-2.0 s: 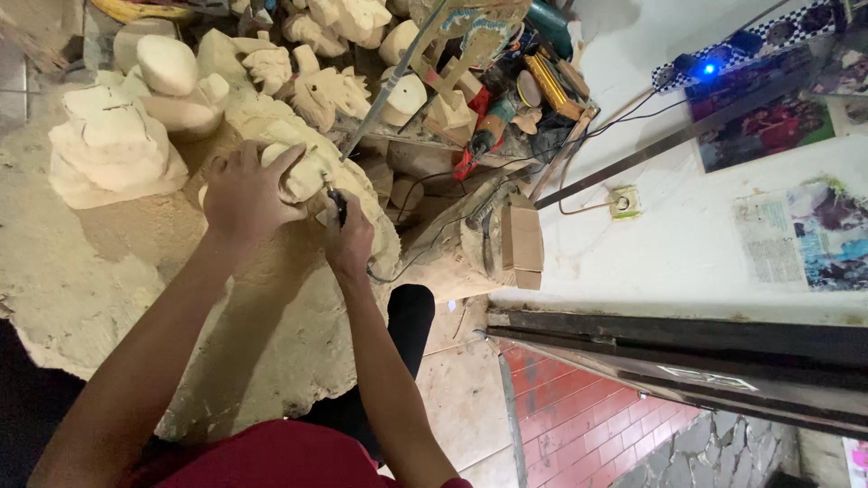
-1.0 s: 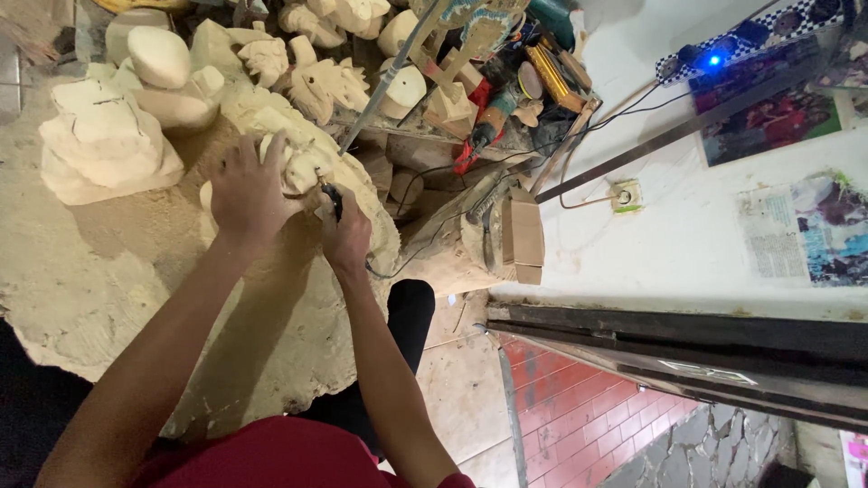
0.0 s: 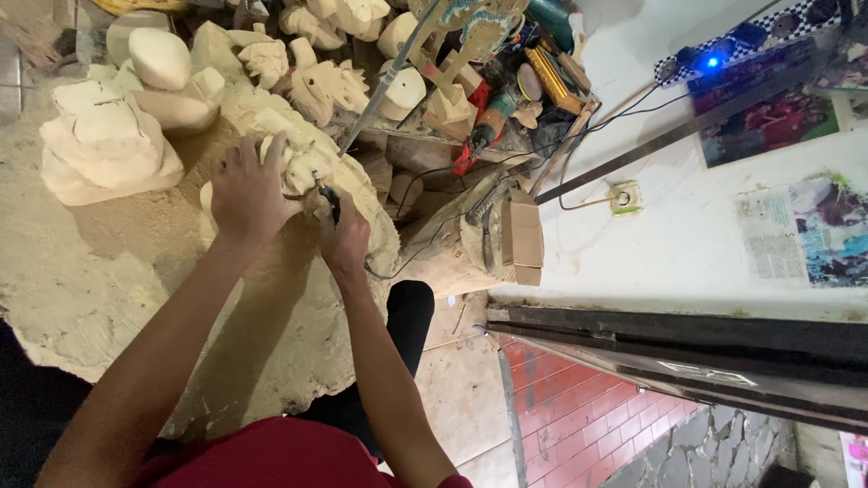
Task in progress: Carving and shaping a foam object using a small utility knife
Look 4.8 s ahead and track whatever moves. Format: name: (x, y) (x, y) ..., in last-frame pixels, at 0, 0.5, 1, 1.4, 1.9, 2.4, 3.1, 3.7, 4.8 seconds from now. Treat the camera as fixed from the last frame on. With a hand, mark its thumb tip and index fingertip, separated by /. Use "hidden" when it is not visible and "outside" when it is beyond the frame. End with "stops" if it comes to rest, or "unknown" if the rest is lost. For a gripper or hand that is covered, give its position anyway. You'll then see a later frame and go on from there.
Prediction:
left hand: (304, 196)/(278, 136) (291, 203)/(280, 136) (277, 192)/(273, 136) (287, 197)/(275, 133) (286, 197)/(276, 135) (286, 192)/(272, 138) (298, 199)/(272, 138) (306, 202)/(282, 137) (308, 204)/(283, 137)
right hand: (321, 198)/(333, 196) (304, 204)/(319, 205) (302, 207)/(321, 219) (301, 206)/(320, 215) (306, 203)/(322, 211) (311, 202)/(325, 211) (325, 195)/(337, 195) stops

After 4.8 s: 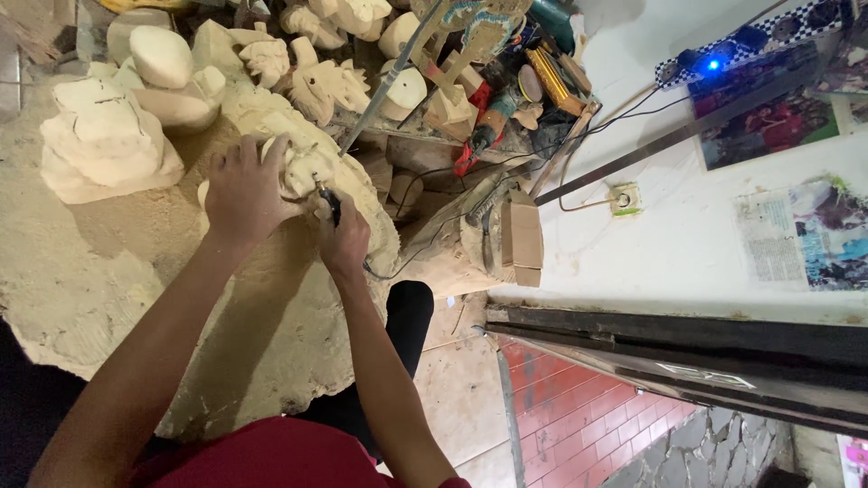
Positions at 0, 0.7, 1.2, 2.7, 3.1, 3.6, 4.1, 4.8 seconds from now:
black corded rotary carving tool: (332, 206) (333, 203) (332, 206) (331, 210) (337, 204) (340, 207) (341, 205) (349, 201)
left hand: (309, 205)/(283, 138) (302, 198)/(279, 138) (298, 198)/(277, 139) (295, 206)/(269, 141) (269, 206)/(256, 140) (272, 197)/(271, 135) (271, 195)/(271, 138) (267, 188)/(269, 136)
right hand: (319, 197)/(333, 199) (322, 198)/(336, 194) (316, 201)/(333, 196) (315, 205)/(329, 202) (322, 196)/(332, 193) (321, 200)/(341, 188) (321, 199)/(342, 195) (339, 191)/(348, 189)

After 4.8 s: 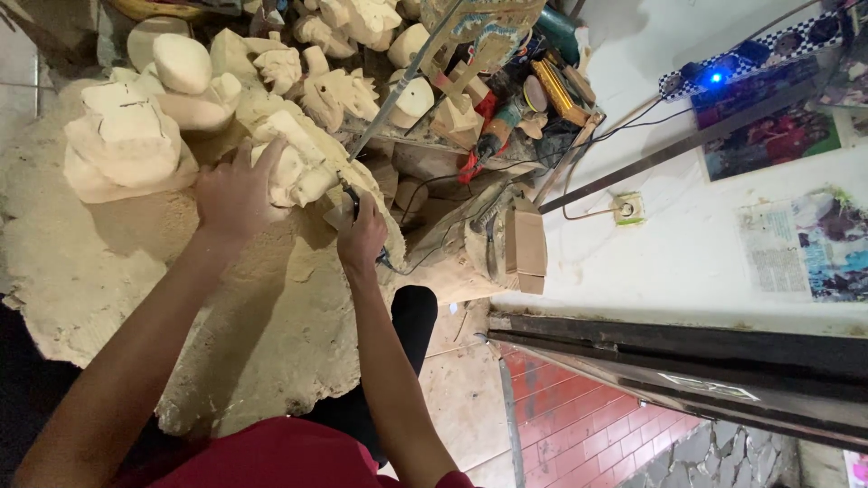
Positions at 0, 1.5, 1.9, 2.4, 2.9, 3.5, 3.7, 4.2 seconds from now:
left hand: (276, 193)/(280, 141) (287, 210)/(284, 142) (280, 200)/(279, 141) (269, 173)/(284, 136) (273, 186)/(280, 140) (267, 169)/(282, 139) (283, 200)/(288, 140) (285, 207)/(271, 132)
right hand: (346, 196)/(354, 194) (352, 199)/(358, 194) (347, 198)/(351, 201) (341, 206)/(348, 202) (327, 207)/(342, 217) (338, 205)/(346, 205) (327, 204)/(343, 206) (325, 200)/(343, 203)

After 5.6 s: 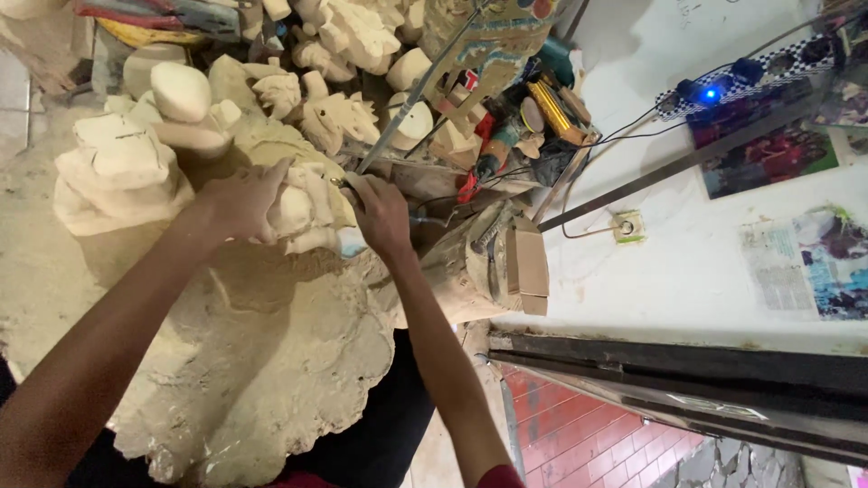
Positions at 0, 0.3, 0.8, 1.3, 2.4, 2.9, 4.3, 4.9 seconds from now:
black corded rotary carving tool: (361, 194) (361, 183) (360, 193) (363, 213) (357, 197) (352, 204) stops
left hand: (277, 246)/(290, 179) (273, 242)/(290, 157) (304, 230)/(294, 171) (307, 226)/(295, 163) (302, 231)/(294, 159) (304, 226)/(293, 167) stops
right hand: (340, 189)/(346, 177) (341, 183)/(343, 169) (341, 194)/(345, 188) (349, 214)/(347, 208) (343, 187)/(346, 179) (335, 194)/(341, 185) stops

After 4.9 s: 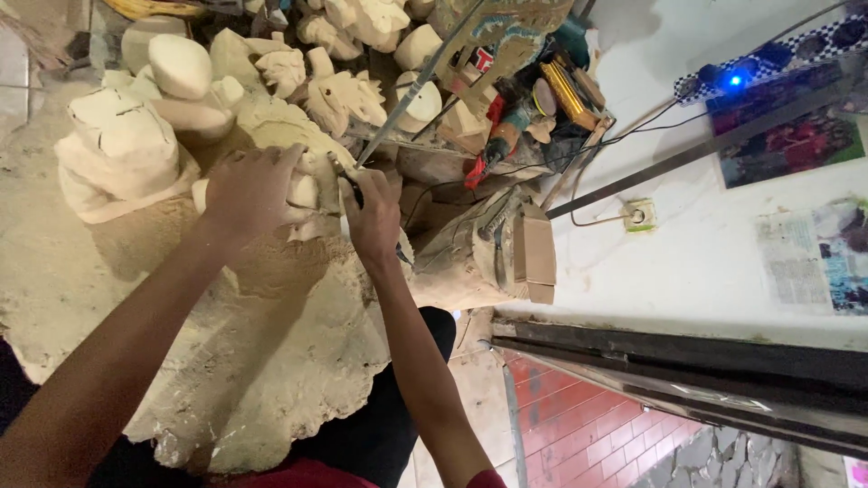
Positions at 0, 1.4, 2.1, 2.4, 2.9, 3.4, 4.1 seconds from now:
black corded rotary carving tool: (357, 194) (354, 202) (336, 210) (351, 211) stops
left hand: (309, 215)/(299, 151) (316, 204)/(289, 136) (295, 213)/(294, 145) (301, 218)/(294, 143) (296, 213)/(288, 146) stops
right hand: (345, 177)/(350, 175) (338, 186)/(348, 179) (327, 195)/(333, 187) (345, 192)/(351, 186) (350, 187)/(354, 183) (340, 191)/(347, 187) (341, 192)/(348, 185)

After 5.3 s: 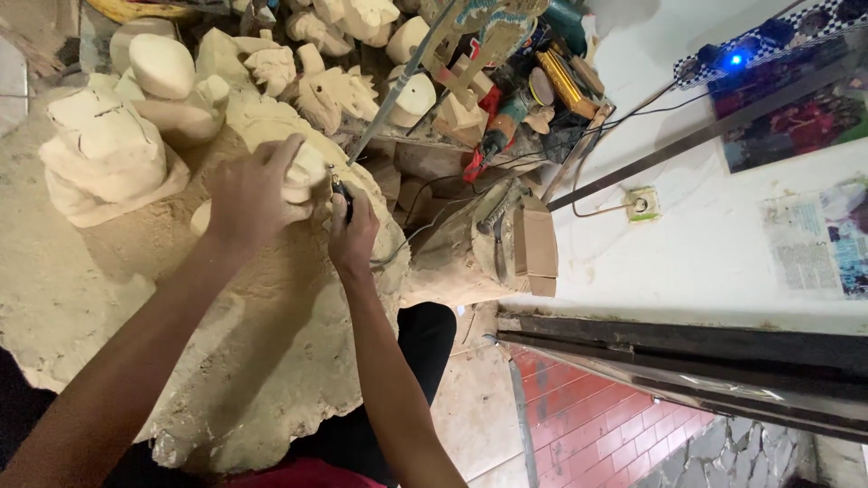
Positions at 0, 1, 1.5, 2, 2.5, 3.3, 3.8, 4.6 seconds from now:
left hand: (306, 201)/(296, 141) (300, 199)/(307, 136) (302, 194)/(307, 133) (303, 195)/(306, 134) (302, 197)/(308, 134) (302, 196)/(309, 135) (303, 196)/(320, 131) (304, 199)/(323, 123)

